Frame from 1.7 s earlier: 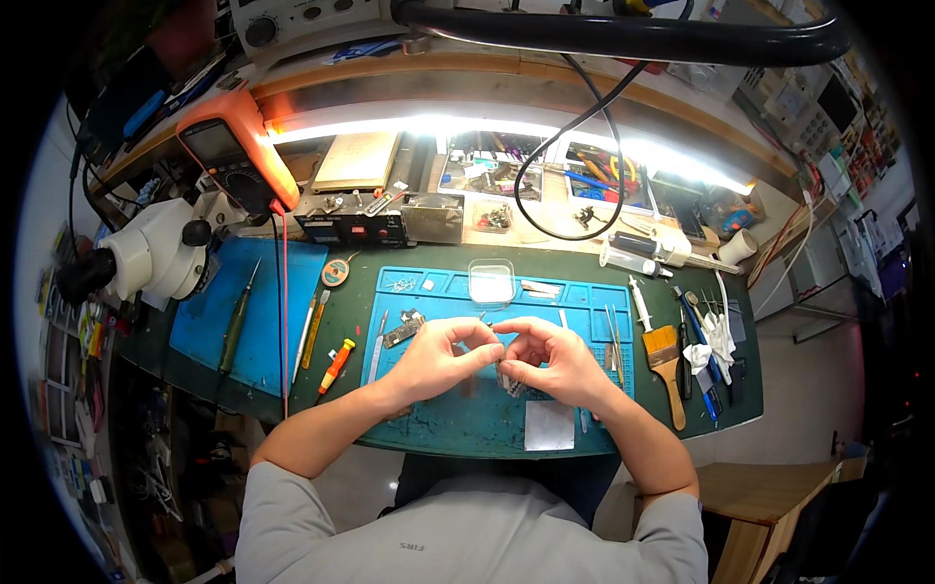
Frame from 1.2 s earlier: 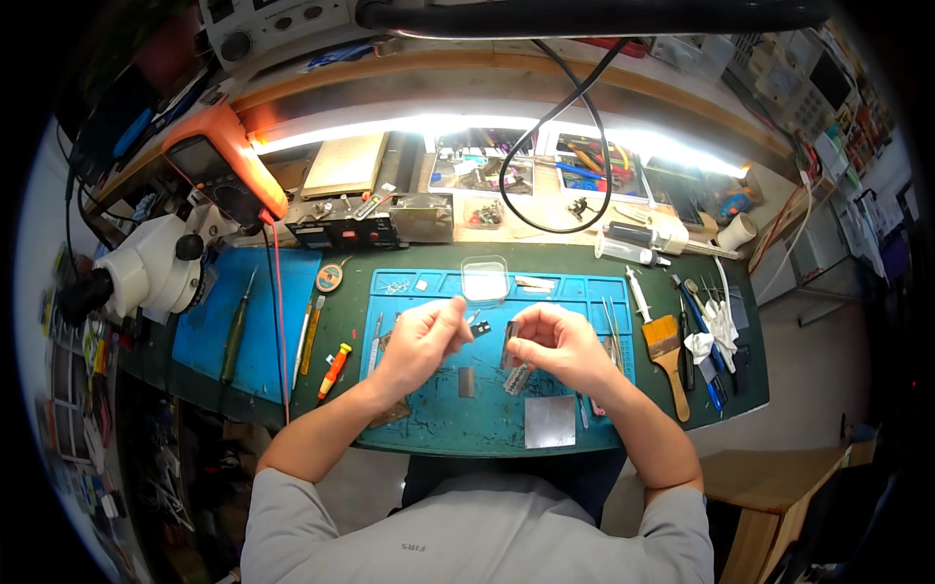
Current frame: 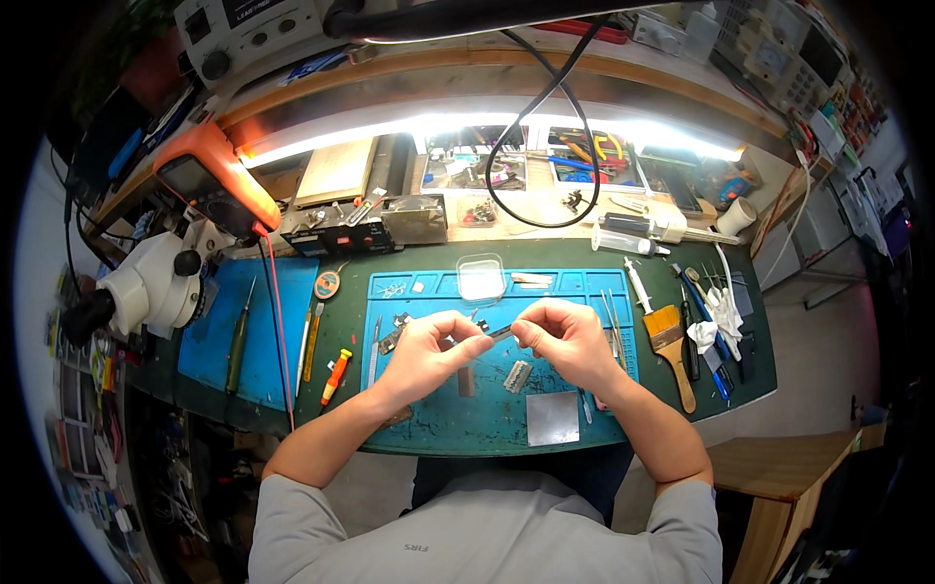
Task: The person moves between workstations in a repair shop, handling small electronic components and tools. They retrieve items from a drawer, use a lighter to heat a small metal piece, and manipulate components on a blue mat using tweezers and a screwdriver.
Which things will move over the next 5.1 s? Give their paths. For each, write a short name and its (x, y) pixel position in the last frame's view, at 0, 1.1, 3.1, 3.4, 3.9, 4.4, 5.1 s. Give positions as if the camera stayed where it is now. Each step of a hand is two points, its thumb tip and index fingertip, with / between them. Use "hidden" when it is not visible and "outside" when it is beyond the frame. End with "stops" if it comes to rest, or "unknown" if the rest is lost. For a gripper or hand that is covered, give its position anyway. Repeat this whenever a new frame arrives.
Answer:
narrow steel blade strip: (501, 333) (488, 351) (482, 335) (481, 333) (491, 319) (510, 345) (510, 345)
left hand: (486, 342)/(479, 345) (479, 359)/(480, 356) (464, 353)/(459, 350) (461, 351)/(457, 348) (459, 340)/(458, 340) (447, 320)/(458, 307) (456, 325)/(463, 286)
right hand: (515, 330)/(515, 333) (498, 347)/(501, 341) (492, 340)/(494, 338) (490, 343)/(492, 344) (510, 301)/(504, 301) (530, 300)/(526, 289) (692, 365)/(709, 348)

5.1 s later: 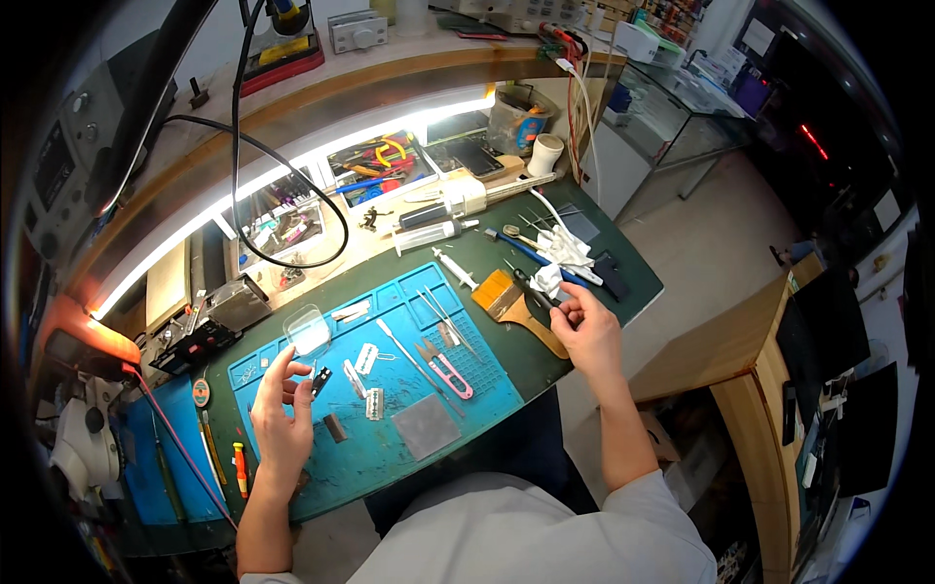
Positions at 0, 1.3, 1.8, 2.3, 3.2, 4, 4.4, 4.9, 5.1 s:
black precision screwdriver: (539, 296) (208, 427) (226, 425) (225, 450) stops
left hand: (305, 383)/(292, 347) (227, 434)/(219, 431) (238, 434)/(223, 439) (264, 432)/(259, 420) (334, 425)/(324, 411) (356, 458)/(344, 443) (291, 420)/(277, 404) (344, 439)/(328, 406) (320, 426)/(311, 403)
right hand: (553, 313)/(564, 288) (424, 440)/(415, 428) (461, 415)/(453, 410) (532, 352)/(518, 345) (457, 428)/(447, 419) (466, 411)/(459, 398) (467, 406)/(457, 395) (477, 370)/(474, 353) (478, 365)/(474, 350)

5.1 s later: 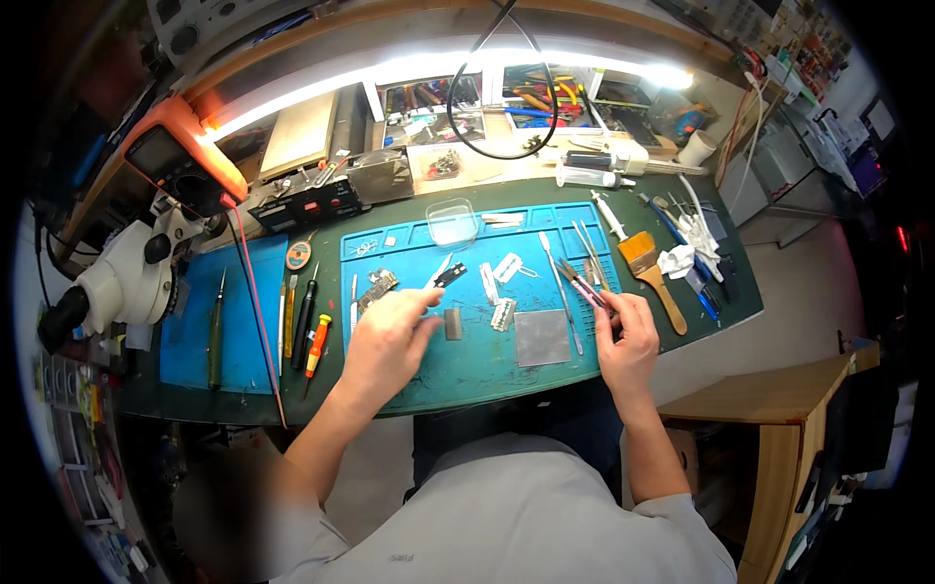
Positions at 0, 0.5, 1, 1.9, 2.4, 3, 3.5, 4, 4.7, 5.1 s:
dark rectangular blade piece: (453, 324) (451, 322) (509, 298) (506, 223) (504, 219) (504, 219) (504, 219) hidden hidden hidden
double-edge razor blade: (507, 267) (507, 267) (507, 267) (507, 267) (506, 267) (502, 279) (498, 288) (505, 221) stops
double-edge razor blade: (503, 314) (503, 314) (503, 314) (503, 314) (503, 314) (502, 317) (498, 292) (505, 223) stops
left hand: (432, 322)/(435, 294) (448, 339)/(442, 311) (493, 304)/(493, 294) (428, 245)/(424, 245) (424, 251)/(424, 243) (431, 254)/(429, 247) (436, 259)/(434, 250) (402, 234)/(396, 226) stops
right hand: (603, 313)/(606, 296) (605, 315)/(607, 299) (518, 324)/(519, 302) (517, 213)/(514, 212) (520, 266)/(515, 252) (516, 328)/(502, 316) (511, 303)/(501, 284) (517, 222)/(512, 210) (521, 212)/(517, 204) (509, 229)/(505, 218)

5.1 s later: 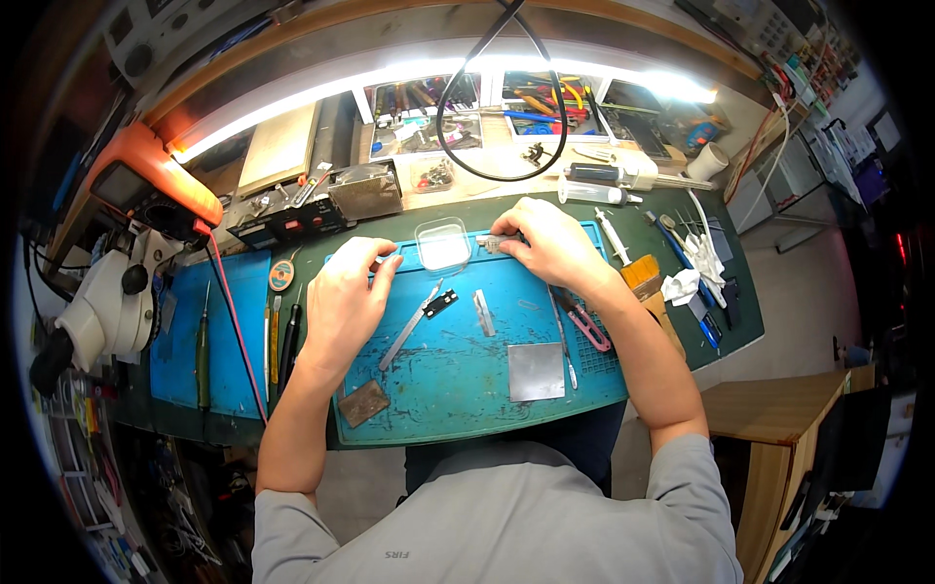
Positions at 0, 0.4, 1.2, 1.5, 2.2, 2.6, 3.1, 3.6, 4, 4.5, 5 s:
narrow steel blade strip: (484, 312) (484, 312) (484, 312) (484, 312) (484, 312) (484, 312) (485, 312) (513, 249) (502, 242) stops
dark rectangular blade piece: hidden hidden (505, 242) (493, 215) hidden hidden hidden hidden hidden hidden hidden
double-edge razor blade: (498, 242) (493, 245) (544, 202) (539, 206) (539, 206) (494, 243) (498, 243) (498, 243) hidden hidden hidden
double-edge razor blade: (498, 244) (493, 246) (544, 203) (539, 207) (539, 207) (494, 244) (498, 244) (498, 244) hidden hidden hidden
left hand: (395, 260)/(389, 250) (397, 263)/(393, 252) (484, 248)/(482, 236) (480, 230)/(474, 219) (488, 243)/(487, 235) (412, 231)/(407, 228) (387, 262)/(383, 253) (372, 259)/(369, 250) (369, 262)/(367, 251) (354, 256)/(351, 245) (357, 255)/(355, 246)
right hand: (505, 246)/(501, 234) (504, 245)/(505, 234) (546, 208)/(547, 192) (542, 211)/(545, 200) (540, 214)/(542, 202) (499, 246)/(499, 234) (492, 314)/(493, 284) (512, 254)/(502, 222) (514, 229)/(507, 222) (514, 245)/(513, 236) (513, 250)/(509, 238)

